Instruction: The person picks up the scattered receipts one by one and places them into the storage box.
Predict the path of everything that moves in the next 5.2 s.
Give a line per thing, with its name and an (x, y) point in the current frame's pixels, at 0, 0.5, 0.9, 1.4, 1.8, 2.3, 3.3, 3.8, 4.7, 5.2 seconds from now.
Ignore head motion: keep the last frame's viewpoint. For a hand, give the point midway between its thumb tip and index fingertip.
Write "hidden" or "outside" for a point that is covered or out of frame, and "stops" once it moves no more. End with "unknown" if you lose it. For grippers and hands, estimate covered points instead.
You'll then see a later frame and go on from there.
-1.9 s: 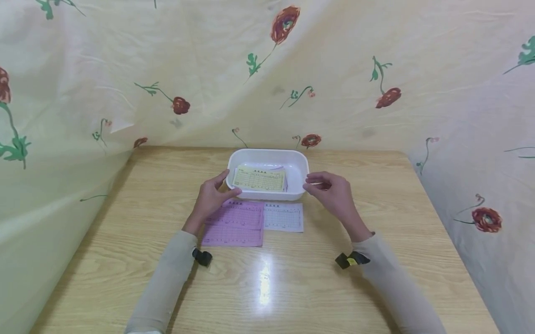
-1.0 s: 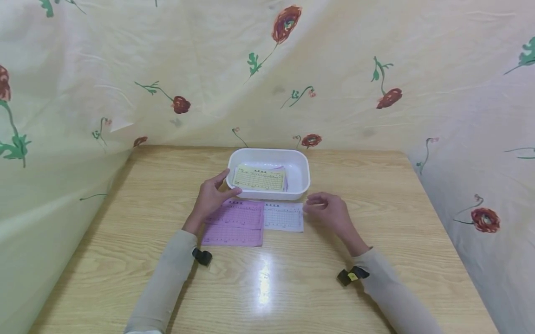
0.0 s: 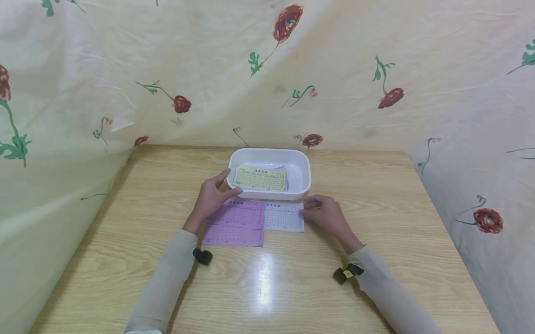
white paper receipt: (278, 217) (278, 217) (279, 215) (286, 214) (292, 212) (302, 211) (303, 196) (299, 176) (276, 160) (265, 164)
right hand: (311, 207) (307, 208) (309, 208) (317, 208) (324, 205) (335, 201) (341, 187) (336, 168) (311, 153) (297, 156)

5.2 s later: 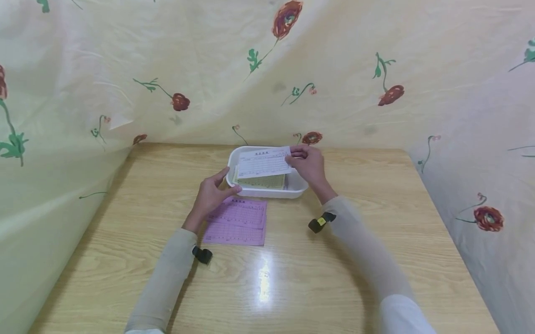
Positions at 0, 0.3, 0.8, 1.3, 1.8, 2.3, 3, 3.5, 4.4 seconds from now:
white paper receipt: (264, 162) (261, 167) (257, 172) (259, 177) stops
right hand: (297, 154) (292, 157) (287, 159) (289, 159) (291, 169) (288, 189) (280, 206) (277, 208) (270, 209)

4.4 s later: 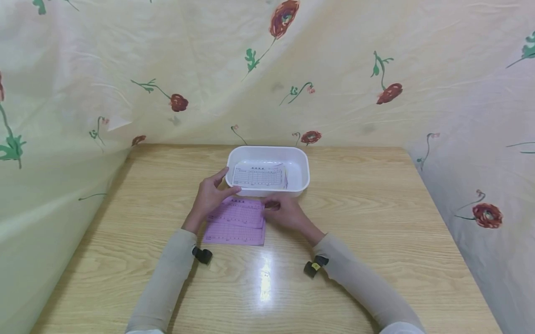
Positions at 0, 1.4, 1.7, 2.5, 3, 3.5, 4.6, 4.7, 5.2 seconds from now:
pink paper receipt: (237, 212) (241, 213) (245, 213) (253, 209) (262, 204) (268, 189) (273, 161) (271, 161) (263, 166)
right hand: (270, 209) (276, 204) (279, 202) (288, 196) (298, 190) (307, 175) (310, 154) (307, 154) (296, 156)

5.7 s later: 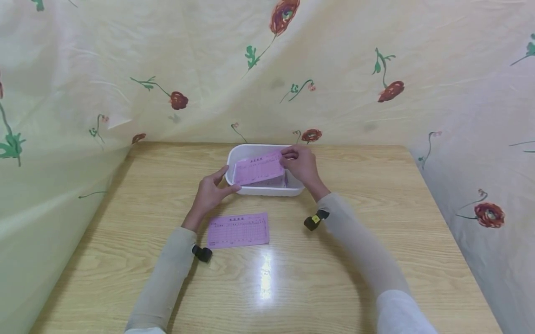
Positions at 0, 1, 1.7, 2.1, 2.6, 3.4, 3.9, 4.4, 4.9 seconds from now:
right hand: (290, 157) (294, 162) (288, 191) (281, 209) (278, 216) (273, 219) (271, 220) (274, 216) (277, 213)

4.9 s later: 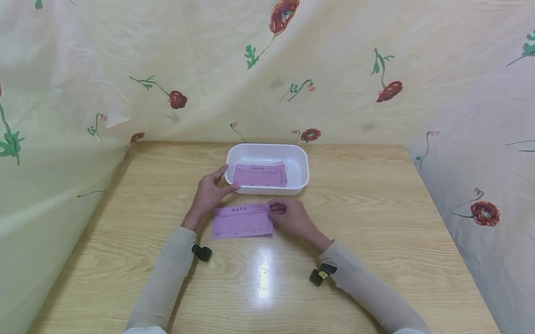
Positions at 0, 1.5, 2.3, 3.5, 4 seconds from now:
pink paper receipt: (242, 221) (265, 190) (270, 162) (262, 165) (258, 169)
right hand: (277, 212) (304, 183) (310, 157) (294, 154) (290, 158)

